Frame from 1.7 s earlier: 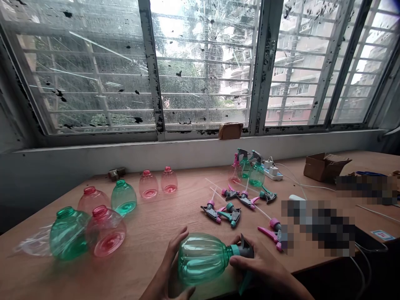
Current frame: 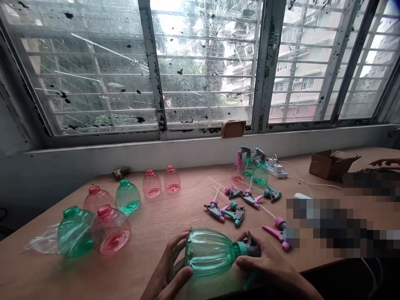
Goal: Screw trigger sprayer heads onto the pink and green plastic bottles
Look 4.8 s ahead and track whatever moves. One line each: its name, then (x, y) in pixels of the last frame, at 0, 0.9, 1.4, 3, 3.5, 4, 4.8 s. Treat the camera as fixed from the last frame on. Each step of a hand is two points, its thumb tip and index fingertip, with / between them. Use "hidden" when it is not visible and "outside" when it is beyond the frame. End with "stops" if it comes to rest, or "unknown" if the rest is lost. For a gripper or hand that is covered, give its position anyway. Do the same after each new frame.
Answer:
green plastic bottle: (210, 253) (210, 258) (209, 259) (200, 270) (202, 278) (190, 266) (221, 171)
teal and grey trigger sprayer head: (251, 249) (250, 249) (250, 251) (254, 282) (251, 275) (255, 261) (225, 154)
left hand: (187, 265)/(186, 233) (195, 278)/(190, 233) (190, 273)/(191, 261) (178, 291)/(185, 234) unknown
right hand: (235, 260)/(236, 247) (235, 258)/(239, 249) (235, 260)/(237, 250) outside/(232, 269) (241, 260)/(236, 276) (262, 235)/(233, 260) (221, 160)/(223, 158)

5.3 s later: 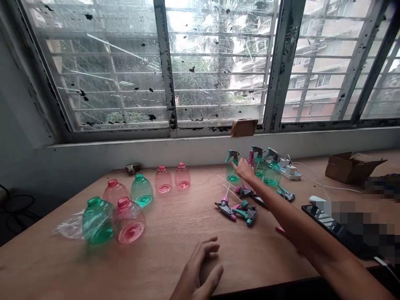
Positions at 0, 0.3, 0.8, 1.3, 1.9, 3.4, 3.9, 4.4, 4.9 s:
pink plastic bottle: (129, 221) (129, 220) (164, 228) (212, 239) (206, 236) (224, 245) stops
pink and grey trigger sprayer head: (243, 192) (243, 191) (245, 180) (284, 229) (276, 235) (272, 249) stops
left hand: (215, 264)/(219, 248) (144, 214)/(124, 201) (171, 231)/(157, 210) (208, 261)/(196, 228) (187, 236)/(185, 220) (217, 262)/(203, 223) (220, 263)/(205, 221) (220, 269)/(204, 223) (218, 269)/(206, 225)
right hand: (234, 166)/(237, 162) (241, 188)/(239, 182) (241, 181)/(239, 177) (283, 220)/(276, 225) (267, 226)/(262, 227) (251, 253)/(251, 247) stops

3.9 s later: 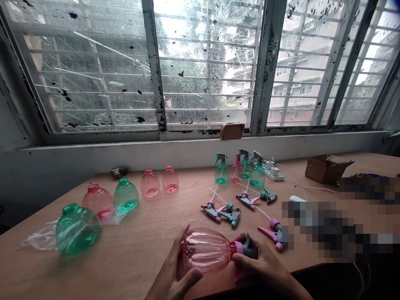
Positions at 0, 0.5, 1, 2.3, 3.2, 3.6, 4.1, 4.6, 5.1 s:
left hand: (200, 266)/(189, 225) (201, 273)/(188, 227) (199, 272)/(189, 229) (198, 271)/(188, 227) (201, 277)/(189, 228) (200, 269)/(188, 225) (198, 260)/(190, 228) (189, 248)/(185, 228) (191, 254)/(189, 230)

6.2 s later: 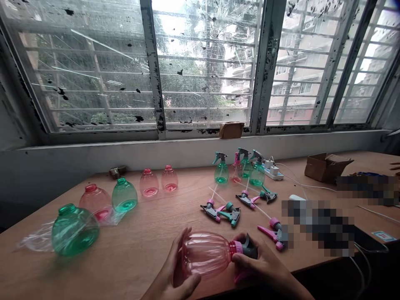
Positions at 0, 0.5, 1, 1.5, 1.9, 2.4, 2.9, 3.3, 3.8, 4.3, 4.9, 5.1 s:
left hand: (195, 268)/(188, 229) (191, 255)/(190, 230) (195, 269)/(190, 231) (197, 271)/(189, 232) (193, 259)/(191, 232) (199, 272)/(189, 230) (200, 276)/(190, 229) (193, 264)/(185, 226) (190, 258)/(184, 225) (191, 259)/(186, 227) (195, 269)/(185, 226) (197, 276)/(184, 226)

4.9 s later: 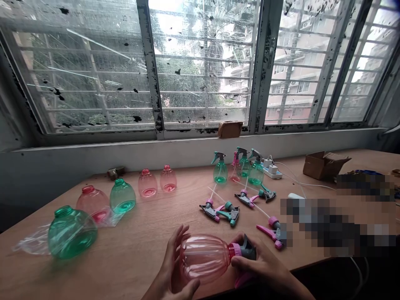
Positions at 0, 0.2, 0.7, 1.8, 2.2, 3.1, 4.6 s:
pink plastic bottle: (204, 258) (204, 258) (204, 258) (203, 258) (204, 258) (204, 257) (188, 251)
pink and grey trigger sprayer head: (246, 251) (246, 251) (246, 251) (246, 252) (245, 253) (246, 253) (232, 227)
left hand: (194, 270)/(183, 227) (196, 277)/(183, 227) (198, 280)/(187, 229) (197, 275)/(186, 228) (197, 279)/(186, 230) (195, 273)/(188, 230) (187, 271)/(172, 233)
right hand: (231, 260)/(233, 252) (231, 260)/(233, 251) (231, 263)/(232, 253) (231, 262)/(232, 254) (231, 263)/(232, 255) (231, 264)/(231, 255) (280, 211)/(280, 208)

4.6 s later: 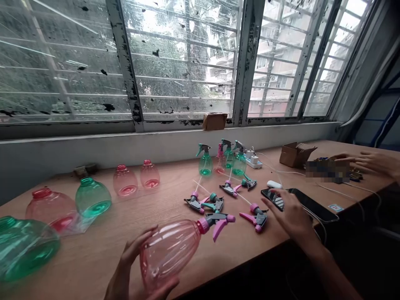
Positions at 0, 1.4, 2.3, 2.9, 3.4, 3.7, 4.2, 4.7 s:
pink plastic bottle: (170, 252) (173, 252) (173, 250) (174, 248) (175, 255) (174, 261) (179, 267) (183, 255)
pink and grey trigger sprayer head: (216, 220) (215, 229) (213, 229) (213, 228) (221, 235) (224, 245) (229, 242) (222, 223)
black smartphone: (278, 203) (276, 198) (275, 207) (289, 207) stops
left hand: (169, 272)/(151, 235) (172, 271)/(156, 232) (173, 269)/(158, 230) (174, 265)/(161, 228) (166, 267)/(161, 231) (163, 262)/(167, 237) (171, 293)/(165, 241) (185, 290)/(170, 234)
right hand: (260, 200)/(260, 196) (273, 204)/(280, 189) (269, 198)/(271, 188) (258, 213)/(257, 193) (208, 243)/(206, 241) (206, 268)/(212, 241) (213, 243)/(218, 249) (215, 236)/(215, 235)

